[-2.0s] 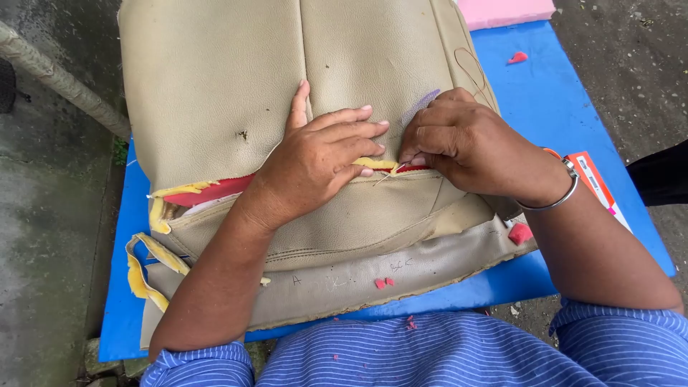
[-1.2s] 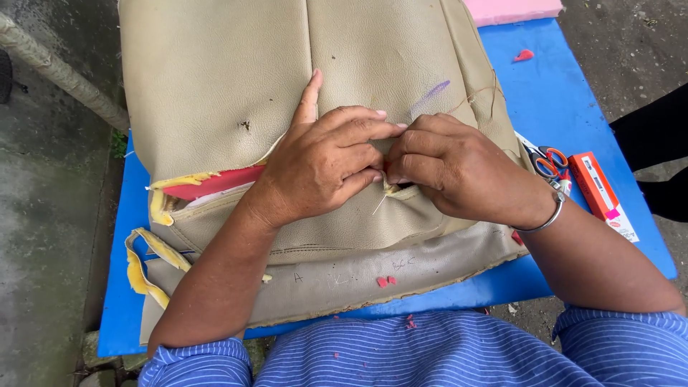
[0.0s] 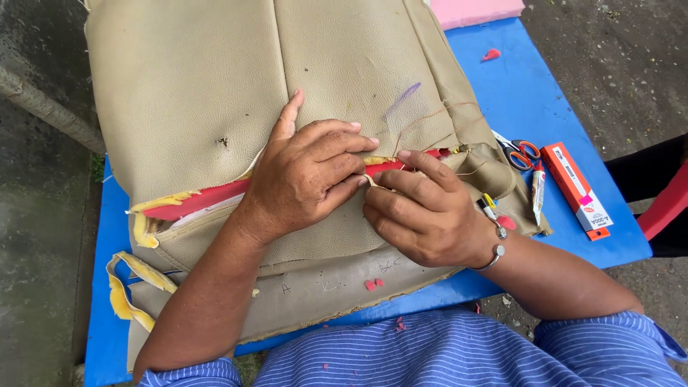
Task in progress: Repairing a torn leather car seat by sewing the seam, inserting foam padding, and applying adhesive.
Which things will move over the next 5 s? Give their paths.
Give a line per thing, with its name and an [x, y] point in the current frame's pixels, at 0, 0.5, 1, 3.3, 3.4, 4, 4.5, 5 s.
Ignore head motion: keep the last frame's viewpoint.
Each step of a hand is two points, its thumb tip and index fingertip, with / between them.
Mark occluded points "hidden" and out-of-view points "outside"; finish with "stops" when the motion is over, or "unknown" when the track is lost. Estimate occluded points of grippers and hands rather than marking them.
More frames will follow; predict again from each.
sewing needle with thread: [368, 185] hidden hidden hidden outside [388, 129] [385, 127] [386, 143]
left hand: [368, 174]/[370, 168] [368, 175]/[370, 172] [365, 178]/[367, 175] [360, 175]/[359, 178] [360, 175]/[360, 178] [333, 172]/[333, 166] [338, 172]/[341, 172] [340, 162]/[347, 162]
right hand: [369, 205]/[370, 211] [397, 239]/[372, 238] outside/[534, 3] unknown

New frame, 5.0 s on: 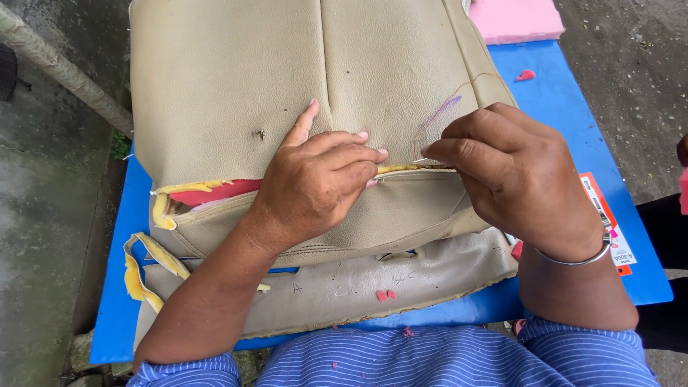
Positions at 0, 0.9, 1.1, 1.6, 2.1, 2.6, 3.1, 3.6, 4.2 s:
sewing needle with thread: [424, 159] [408, 160] [410, 158] [403, 164] [404, 161] [426, 155] [425, 148] [428, 152] [419, 155]
right hand: [453, 142]/[425, 140] [440, 140]/[415, 149] [445, 138]/[415, 146] [425, 142]/[405, 158] [462, 154]/[411, 153] [471, 137]/[433, 145] [466, 132]/[436, 144] [470, 133]/[437, 147] [456, 134]/[426, 150]

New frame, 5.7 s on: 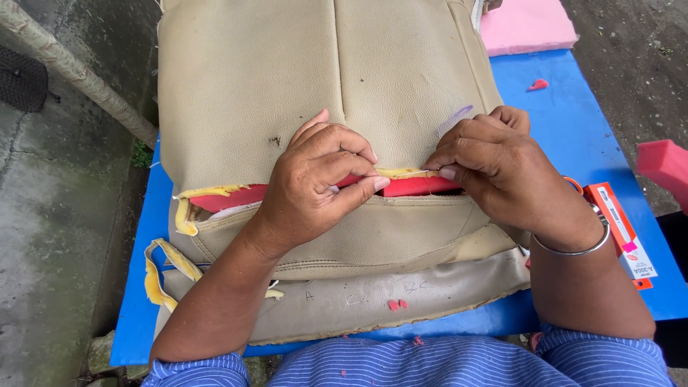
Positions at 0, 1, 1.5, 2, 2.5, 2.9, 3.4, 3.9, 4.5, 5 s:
sewing needle with thread: [420, 170] [404, 184] [404, 199] [431, 179] [425, 168] [419, 163] [412, 165] [409, 166] [394, 175] [395, 176]
left hand: [384, 179]/[372, 181] [370, 171]/[361, 180] [370, 173]/[363, 180] [376, 187]/[365, 191] [369, 218]/[357, 208] [373, 180]/[373, 176] [368, 180]/[372, 186] [371, 185]/[373, 188] [368, 181]/[366, 194] [368, 176]/[368, 181]
right hand: [442, 164]/[427, 173] [441, 173]/[419, 179] [446, 203]/[422, 200] [474, 182]/[442, 184] [459, 158]/[433, 168] [454, 148]/[432, 158] [455, 132]/[420, 153] [440, 139]/[417, 155] [415, 153]/[406, 165] [407, 160]/[403, 172]

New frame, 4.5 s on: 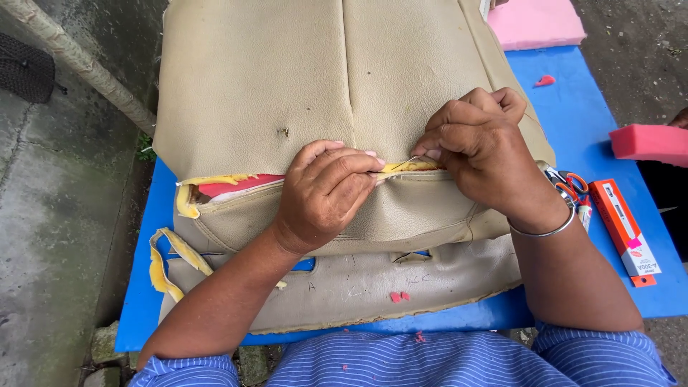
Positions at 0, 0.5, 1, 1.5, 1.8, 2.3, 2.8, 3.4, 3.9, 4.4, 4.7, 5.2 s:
sewing needle with thread: [401, 166] [402, 167] [413, 157] [416, 153] [400, 169] [392, 189] [404, 194] [418, 148] [404, 150] [404, 155] [402, 157] [393, 163]
left hand: [375, 170]/[373, 183] [376, 165]/[376, 171] [371, 171]/[374, 171] [376, 170]/[372, 172] [376, 169]/[372, 172] [372, 169]/[369, 175] [371, 167]/[369, 173] [372, 161]/[379, 154] [373, 160]/[378, 157] [368, 166]/[370, 159] [367, 153]/[376, 153] [373, 149]/[380, 155]
right hand: [422, 144]/[413, 156] [415, 151]/[410, 163] [432, 141]/[422, 153] [451, 129]/[422, 146] [424, 146]/[410, 156] [426, 162]/[404, 182] [439, 175]/[423, 184] [458, 121]/[430, 139] [439, 134]/[416, 149] [429, 136]/[405, 153] [418, 144]/[403, 156] [412, 148]/[397, 160]

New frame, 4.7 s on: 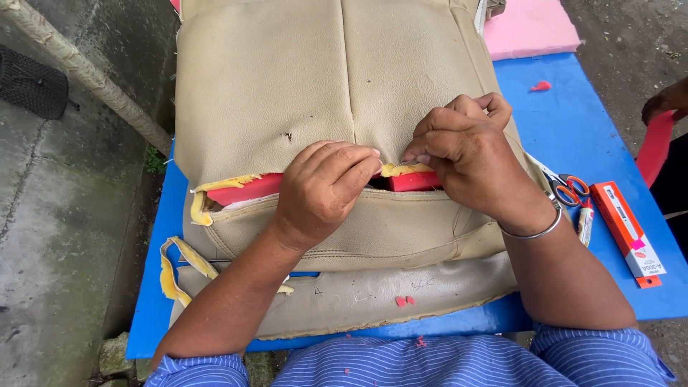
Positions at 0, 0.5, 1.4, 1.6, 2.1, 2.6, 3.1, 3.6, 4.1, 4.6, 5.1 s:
beige leather car seat cover: [353, 145] [354, 149] [354, 148] [355, 149] [358, 148] [357, 150] [358, 152] stops
left hand: [368, 161]/[377, 160] [374, 157]/[381, 162] [375, 156]/[381, 161] [380, 156]/[382, 161] [373, 212]/[372, 185] [369, 222]/[349, 235] [376, 259]/[370, 263] [356, 229]/[348, 225] [389, 242]/[381, 260] [379, 277]/[383, 267] [355, 218]/[356, 220]
right hand: [418, 150]/[403, 162] [412, 155]/[398, 166] [429, 137]/[415, 158] [417, 139]/[399, 166] [413, 153]/[408, 165] [416, 153]/[411, 165] [414, 158]/[411, 167] [416, 158]/[414, 167] [414, 161]/[413, 170] [414, 159]/[412, 169] [419, 157]/[415, 165]

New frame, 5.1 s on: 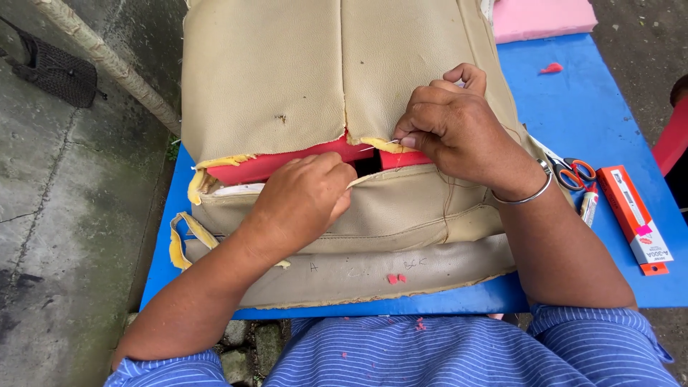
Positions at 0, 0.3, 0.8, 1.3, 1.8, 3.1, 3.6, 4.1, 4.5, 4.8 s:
sewing needle with thread: [382, 144] [381, 144] [379, 149] [380, 148] [379, 150] [383, 159] [377, 156] [387, 150] [385, 154] [381, 155]
left hand: [342, 190]/[342, 192] [358, 190]/[353, 203] [343, 204]/[342, 215] [315, 197]/[311, 180] [316, 243]/[315, 218] [397, 243]/[398, 245] [357, 202]/[350, 183] [312, 167]/[338, 167] [342, 158]/[341, 155] [344, 156]/[343, 155]
right hand: [405, 132]/[399, 139] [404, 132]/[399, 140] [402, 136]/[397, 145] [402, 136]/[398, 145] [402, 138]/[397, 146] [395, 150]/[392, 158] [394, 148]/[394, 155] [398, 139]/[395, 147] [397, 142]/[391, 149] [391, 144]/[386, 152]

